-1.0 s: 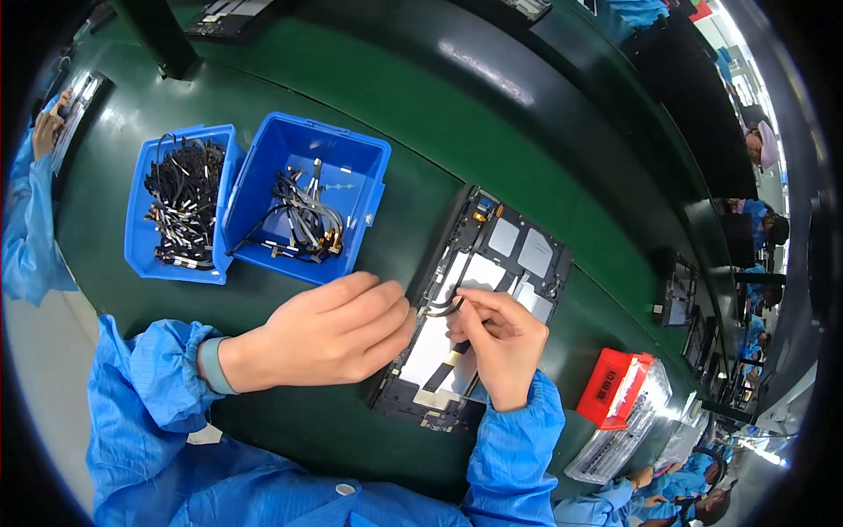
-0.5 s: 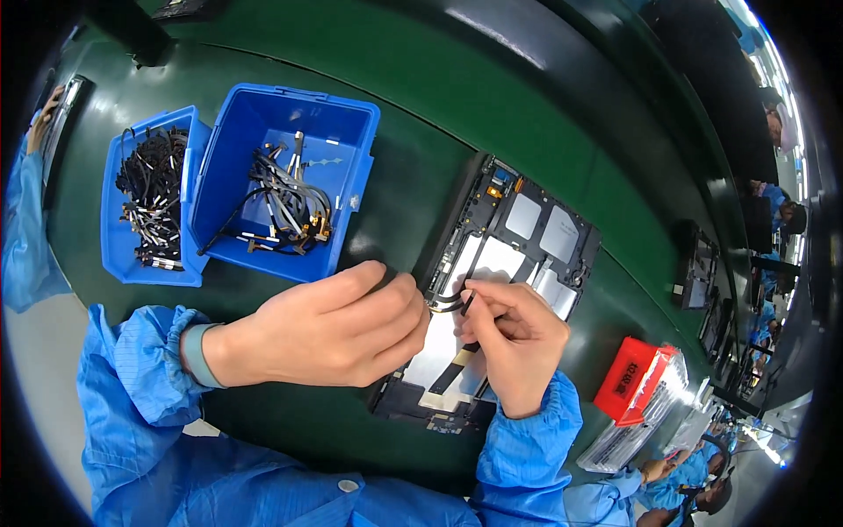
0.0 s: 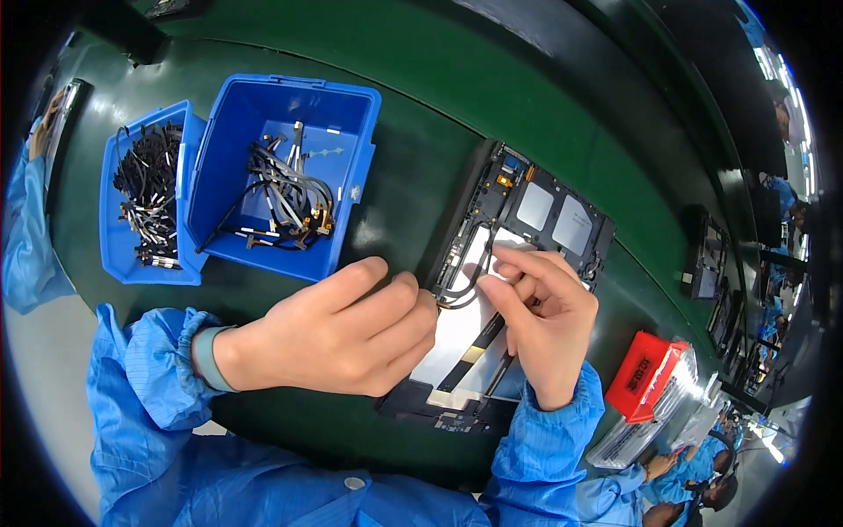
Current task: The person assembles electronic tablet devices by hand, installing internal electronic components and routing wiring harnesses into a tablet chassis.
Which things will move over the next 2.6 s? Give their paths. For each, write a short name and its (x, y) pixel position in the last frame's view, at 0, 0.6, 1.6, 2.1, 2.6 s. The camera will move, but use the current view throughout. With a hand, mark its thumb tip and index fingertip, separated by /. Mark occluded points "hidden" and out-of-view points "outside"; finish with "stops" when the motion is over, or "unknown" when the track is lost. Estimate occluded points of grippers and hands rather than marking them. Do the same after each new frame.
left hand: (403, 330)/(410, 309) (428, 341)/(426, 330) (451, 358)/(433, 342) (456, 378)/(439, 339) (456, 377)/(441, 341)
right hand: (485, 284)/(494, 255) (496, 280)/(491, 263) (493, 275)/(492, 261) (496, 256)/(504, 247) (505, 252)/(521, 240)

